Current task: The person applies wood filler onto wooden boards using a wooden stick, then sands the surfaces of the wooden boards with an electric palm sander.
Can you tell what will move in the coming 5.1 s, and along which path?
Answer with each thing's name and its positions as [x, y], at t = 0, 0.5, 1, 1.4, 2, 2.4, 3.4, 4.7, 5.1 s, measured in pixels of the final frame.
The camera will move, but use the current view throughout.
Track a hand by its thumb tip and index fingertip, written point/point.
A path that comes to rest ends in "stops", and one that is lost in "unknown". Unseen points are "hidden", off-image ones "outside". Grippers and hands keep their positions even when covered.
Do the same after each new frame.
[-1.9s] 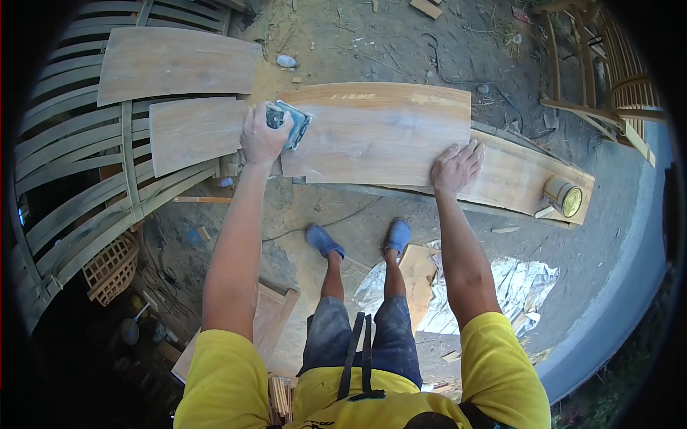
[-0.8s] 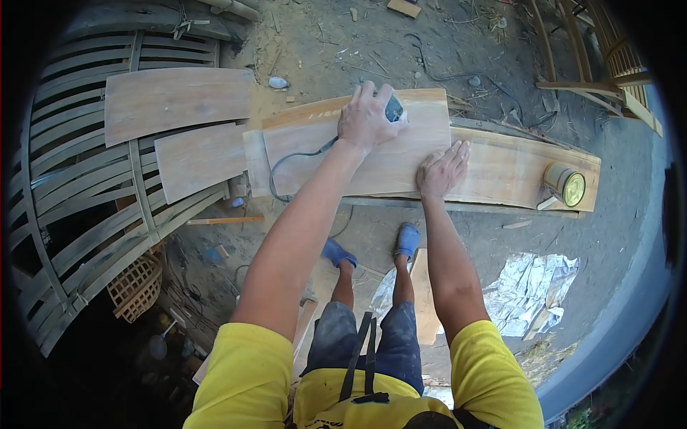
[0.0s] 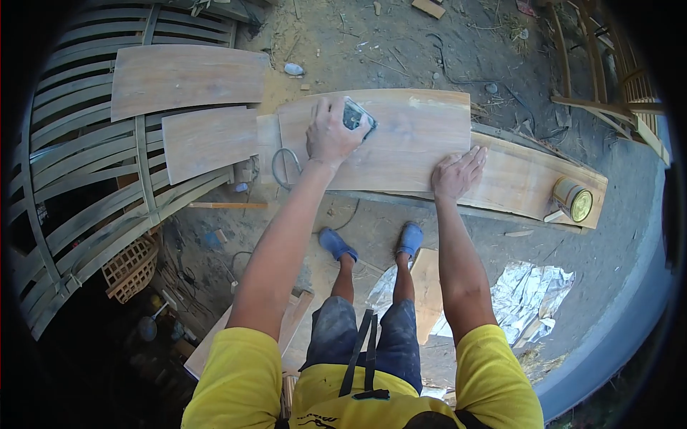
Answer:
teal electric palm sander: [355, 118] [359, 132] [307, 152] [422, 136] [276, 159] [281, 140] [348, 165] [294, 104] [412, 92]
left hand: [363, 119]/[345, 103] [372, 136]/[352, 119] [305, 142]/[285, 139] [440, 141]/[422, 118] [277, 148]/[260, 147] [277, 125]/[259, 124] [364, 162]/[338, 154] [313, 148]/[288, 135] unknown

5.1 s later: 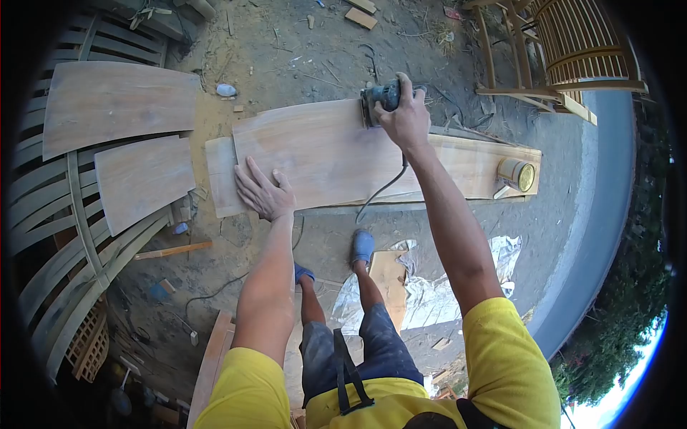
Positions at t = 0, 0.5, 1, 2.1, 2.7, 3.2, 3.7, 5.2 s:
teal electric palm sander: [381, 102] [368, 109] [371, 99] [219, 120] [220, 125] [383, 102] [232, 130] [418, 136]
right hand: [379, 105]/[401, 74] [369, 116]/[387, 82] [364, 105]/[390, 72] [220, 137]/[218, 93] [222, 143]/[220, 98] [383, 98]/[413, 75] [235, 152]/[225, 111] [414, 136]/[443, 116]

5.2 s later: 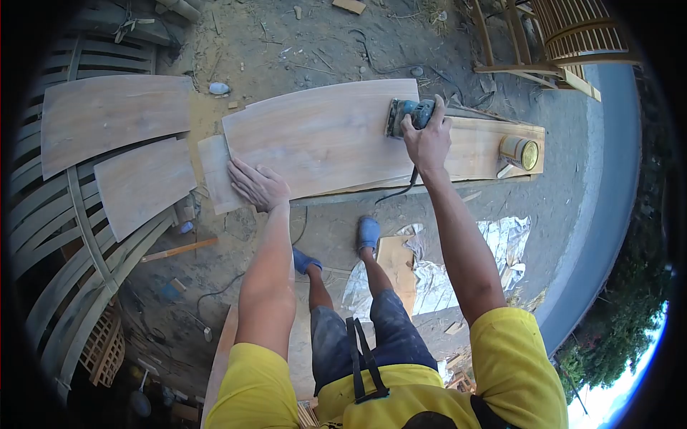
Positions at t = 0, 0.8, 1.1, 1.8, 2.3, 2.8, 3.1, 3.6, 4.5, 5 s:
teal electric palm sander: [409, 117] [418, 133] [378, 156] [379, 170] [441, 163] [457, 244] [455, 244] [382, 144] [237, 151] [235, 151]
wide notched wooden board: [325, 138] [325, 138] [325, 138] [325, 138] [325, 138] [329, 135] [343, 150] [326, 147] [353, 143] [353, 143]
left hand: [258, 165]/[232, 159] [259, 165]/[233, 158] [259, 164]/[232, 157] [259, 165]/[233, 157] [264, 162]/[238, 152] [344, 92]/[326, 87] [379, 106]/[360, 101] [296, 209]/[266, 188] [306, 214]/[281, 192] [366, 261]/[346, 242]
right hand: [404, 117]/[434, 95] [413, 138]/[437, 110] [369, 170]/[389, 134] [375, 183]/[399, 148] [439, 171]/[464, 145] [457, 251]/[483, 236] [454, 252]/[480, 234] [377, 145]/[411, 122] [252, 164]/[227, 130] [251, 162]/[216, 140]

